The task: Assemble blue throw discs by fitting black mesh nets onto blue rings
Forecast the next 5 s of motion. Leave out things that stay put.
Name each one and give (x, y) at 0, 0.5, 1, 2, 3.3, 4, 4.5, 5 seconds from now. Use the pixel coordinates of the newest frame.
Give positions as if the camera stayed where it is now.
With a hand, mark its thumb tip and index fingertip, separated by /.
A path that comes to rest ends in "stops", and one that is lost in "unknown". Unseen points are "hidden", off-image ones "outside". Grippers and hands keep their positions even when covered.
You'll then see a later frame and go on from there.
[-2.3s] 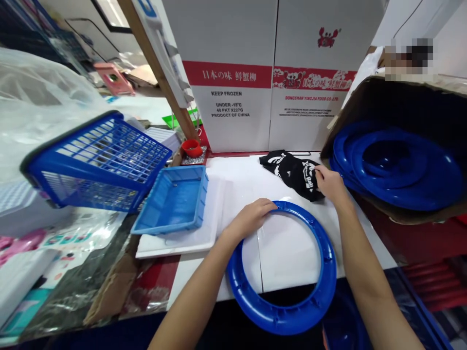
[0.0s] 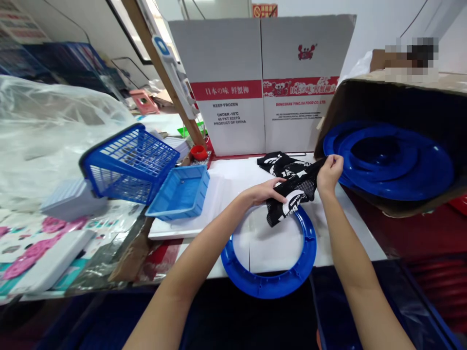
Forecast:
blue plastic ring: (269, 247) (269, 247) (269, 247) (269, 247) (269, 236) (270, 245) stops
black mesh net with Throw Ball logo: (301, 185) (322, 188) (287, 203) (256, 218) (268, 231) stops
black mesh net with white print: (283, 206) (272, 145) (269, 155) stops
left hand: (288, 204)/(290, 185) (273, 150)/(269, 142) unknown
right hand: (334, 156)/(330, 159) (334, 153)/(330, 158) (300, 172)/(297, 179) (263, 209)/(265, 205) (280, 217)/(280, 213) (274, 206)/(283, 210) (274, 201)/(276, 206) (275, 206)/(277, 210)

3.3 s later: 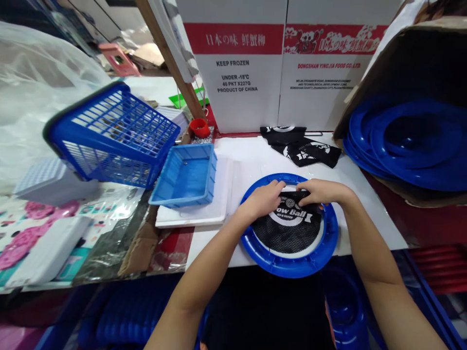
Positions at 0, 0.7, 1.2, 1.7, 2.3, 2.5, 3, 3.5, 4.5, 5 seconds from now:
blue plastic ring: (289, 225) (292, 235) stops
black mesh net with Throw Ball logo: (287, 220) (287, 220) (292, 225) (292, 225) (290, 229) (290, 227) (289, 223) stops
left hand: (278, 198)/(285, 192) (273, 183)/(271, 192) (292, 213)/(290, 212) (315, 260)/(311, 253) (284, 193)/(283, 195) (282, 188)/(281, 191) (276, 189)/(281, 188) (277, 187)/(280, 189) (276, 188)/(280, 189) (295, 233)/(293, 225)
right hand: (299, 204)/(297, 200) (292, 192)/(301, 197) (291, 187)/(293, 191) (292, 192)/(293, 197) (291, 191)/(290, 197) (289, 187)/(288, 189) (288, 184)/(285, 188) stops

